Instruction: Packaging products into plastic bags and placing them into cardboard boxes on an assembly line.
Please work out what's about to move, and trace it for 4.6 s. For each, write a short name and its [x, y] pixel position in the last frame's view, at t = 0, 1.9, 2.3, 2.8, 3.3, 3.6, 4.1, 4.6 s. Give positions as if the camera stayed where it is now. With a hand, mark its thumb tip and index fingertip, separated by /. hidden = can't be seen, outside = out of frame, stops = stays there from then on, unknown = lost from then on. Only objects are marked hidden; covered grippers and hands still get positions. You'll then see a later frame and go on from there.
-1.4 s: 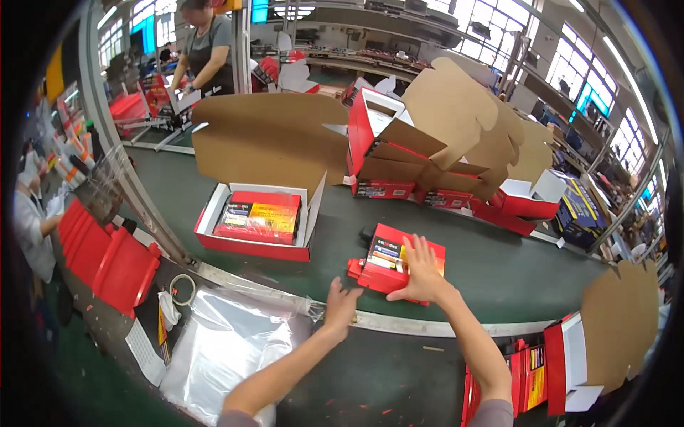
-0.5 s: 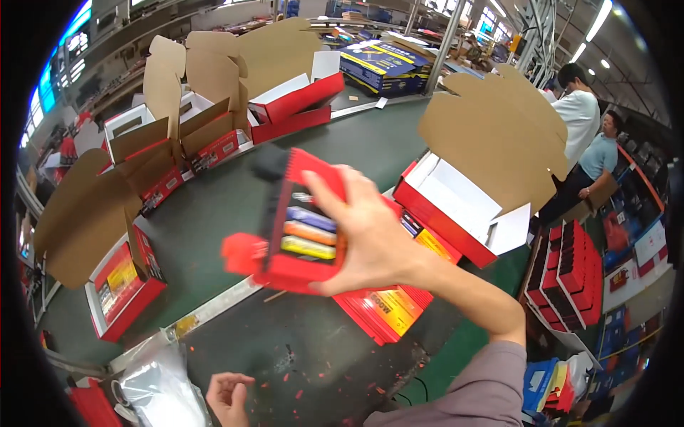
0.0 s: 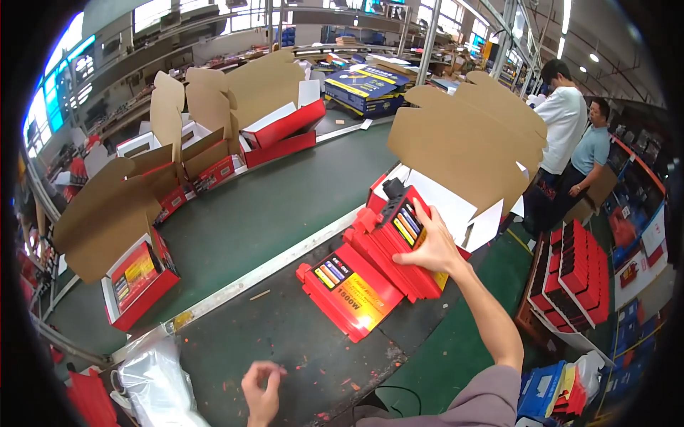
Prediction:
red power inverter: [408, 237] [453, 195] [454, 190] stops
open red cardboard box: [444, 197] [271, 98] [275, 108] stops
open red cardboard box: hidden [471, 144] [476, 147] [475, 125] [325, 63] [264, 58] [259, 82] [260, 87]
left hand: [279, 368]/[279, 364] [274, 104]/[270, 99] [288, 127]/[289, 104] [282, 235]/[288, 221] [209, 331]/[207, 324] [214, 308]/[214, 303] [219, 298]/[219, 297] [227, 319]/[229, 318]
right hand: [397, 262]/[417, 200] [446, 208]/[450, 177] [486, 174]/[494, 165] [486, 169]/[491, 163] [365, 98]/[357, 90] [309, 68]/[301, 58] [291, 92]/[283, 80] [340, 148]/[324, 131]

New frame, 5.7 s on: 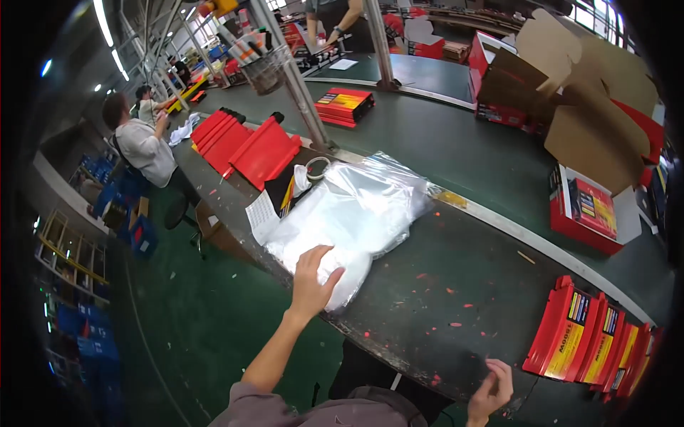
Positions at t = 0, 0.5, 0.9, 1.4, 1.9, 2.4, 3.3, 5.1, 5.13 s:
clear plastic bag: hidden [351, 225] [396, 288] [408, 342] [430, 351] [420, 382] [405, 362] [461, 141] [461, 138]
red power inverter: [344, 107] [344, 107] [344, 107] [344, 107] [344, 107] [344, 107] [344, 107] [468, 140] [466, 135]
left hand: [344, 270]/[337, 253] [359, 226]/[360, 228] [375, 356]/[377, 354] [374, 381]/[379, 381] [422, 377]/[416, 379] [414, 391]/[413, 389] [413, 386]/[407, 388] [460, 127]/[424, 126] [458, 125]/[424, 119]
right hand: [492, 372]/[491, 364] [436, 358]/[431, 354] [470, 319]/[435, 307] [428, 327]/[424, 315] [416, 383]/[428, 388] [426, 403]/[432, 389] [412, 398]/[418, 397] [480, 120]/[481, 123] [481, 119]/[481, 124]

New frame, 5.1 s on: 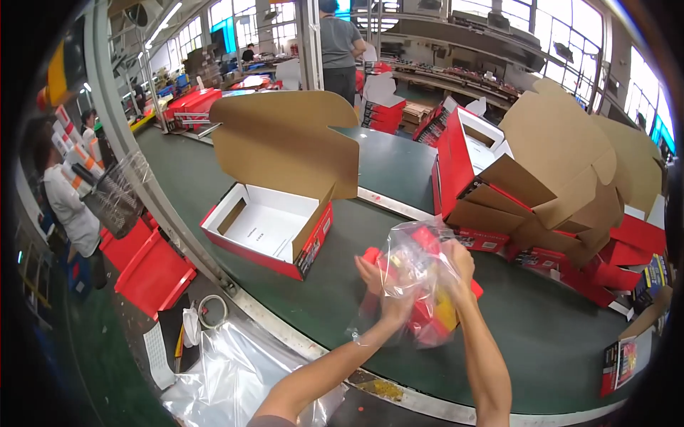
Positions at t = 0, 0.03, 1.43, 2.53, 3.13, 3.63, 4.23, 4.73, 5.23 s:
clear plastic bag: [411, 280] [413, 279] [470, 363] [497, 353] [528, 379] [532, 407] [554, 413] [555, 415] [577, 402]
red power inverter: [422, 286] [420, 282] [466, 342] [496, 353] [536, 370] [544, 386] [559, 400] [565, 403] [582, 393]
left hand: [413, 263]/[361, 257] [410, 264]/[360, 251] [418, 293]/[436, 303] [471, 332]/[474, 327] [517, 346]/[524, 337] [507, 385]/[514, 361] [535, 412]/[541, 389] [559, 388]/[560, 379] [575, 382]/[576, 376]
right hand: [443, 247]/[444, 249] [445, 248]/[444, 252] [534, 286]/[541, 306] [549, 295]/[546, 297] [584, 355]/[579, 343] [589, 383]/[587, 369] [592, 393]/[592, 384] [587, 397]/[593, 381] [616, 365]/[610, 367]

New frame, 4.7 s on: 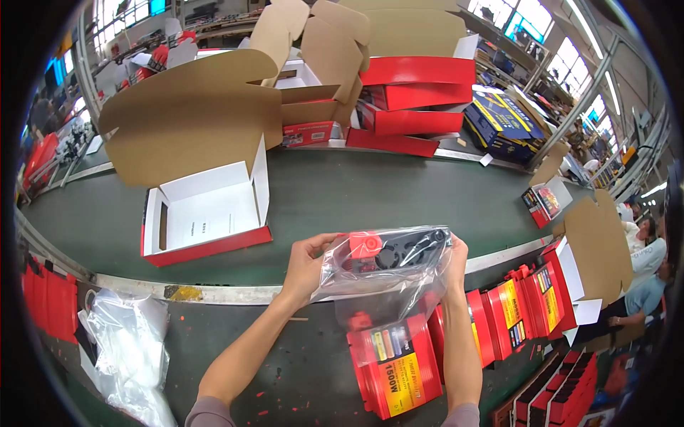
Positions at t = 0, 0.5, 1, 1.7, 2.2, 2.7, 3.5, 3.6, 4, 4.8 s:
clear plastic bag: [385, 275] [411, 256] [426, 256] [436, 239] [452, 231] [376, 350] outside outside outside outside
red power inverter: [393, 259] [414, 243] [428, 244] [431, 233] [452, 228] [374, 327] [271, 425] outside [265, 413] [251, 412]
left hand: [343, 243]/[347, 234] [369, 232]/[371, 226] [382, 217]/[379, 219] [377, 202]/[391, 189] [421, 189]/[426, 182] [270, 343]/[265, 290] [171, 410]/[180, 411] [165, 408]/[174, 410] [184, 395]/[196, 397] [178, 374]/[180, 388]
right hand: [436, 247]/[430, 229] [458, 205]/[450, 209] [462, 215]/[456, 215] [466, 212]/[455, 213] [473, 230]/[482, 227] [406, 264]/[400, 267] [331, 391]/[329, 393] [348, 418]/[332, 415] [305, 398]/[308, 404] [298, 409]/[299, 415]

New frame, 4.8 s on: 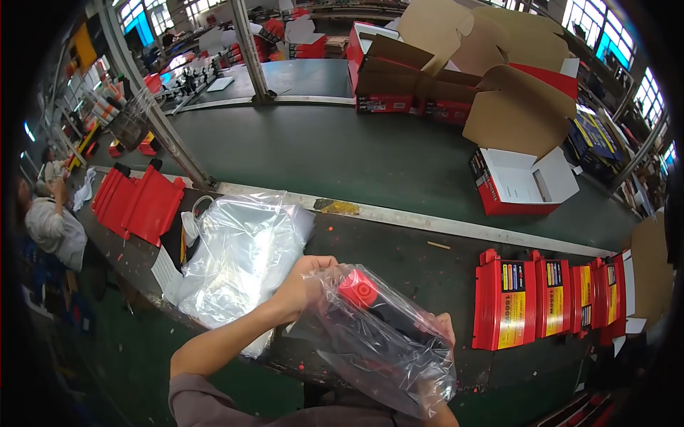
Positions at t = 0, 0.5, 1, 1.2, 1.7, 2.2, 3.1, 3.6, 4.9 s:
clear plastic bag: [376, 339] [344, 332] [352, 313] [364, 301] [360, 335] [340, 330] [330, 338] [371, 292] [620, 283]
red power inverter: [390, 320] [355, 317] [359, 304] [369, 298] [361, 327] [357, 326] [336, 326] [372, 297] [620, 285]
open red cardboard box: [519, 171] [519, 171] [519, 171] [519, 171] [519, 171] [519, 171] [519, 171] [519, 171] [593, 187]
left hand: [345, 261]/[333, 280] [325, 270]/[331, 279] [318, 280]/[326, 289] [327, 285]/[330, 277] [317, 310]/[309, 274] [336, 328]/[342, 283] [313, 338]/[312, 322] [346, 349]/[346, 309] [574, 247]/[575, 234]
right hand: [439, 319]/[434, 328] [434, 342]/[418, 343] [388, 364]/[430, 344] [397, 363]/[409, 355] [362, 371]/[381, 353] [357, 372]/[394, 346] [358, 384]/[429, 337] [382, 356]/[409, 324] [649, 260]/[649, 263]

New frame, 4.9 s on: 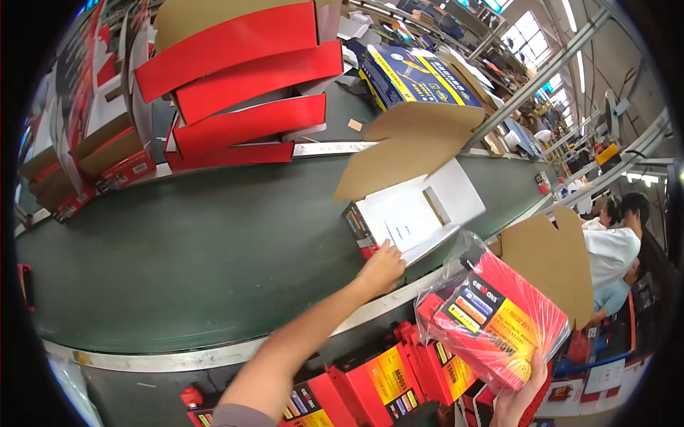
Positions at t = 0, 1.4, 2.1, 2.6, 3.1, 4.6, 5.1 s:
clear plastic bag: [494, 315] [402, 215] [402, 215] [402, 215] [402, 215] hidden hidden
red power inverter: [494, 318] [402, 215] stops
open red cardboard box: [408, 208] [401, 239] stops
red power inverter: hidden hidden [52, 280] [123, 399] [389, 423] outside outside
clear plastic bag: hidden hidden [94, 397] [81, 387] [78, 382] outside outside
left hand: [395, 285]/[394, 265] [72, 368]/[72, 365] unknown
right hand: [538, 355]/[542, 341] [131, 400]/[127, 390] [45, 305]/[37, 274] outside/[163, 380] [397, 416]/[438, 380] outside outside

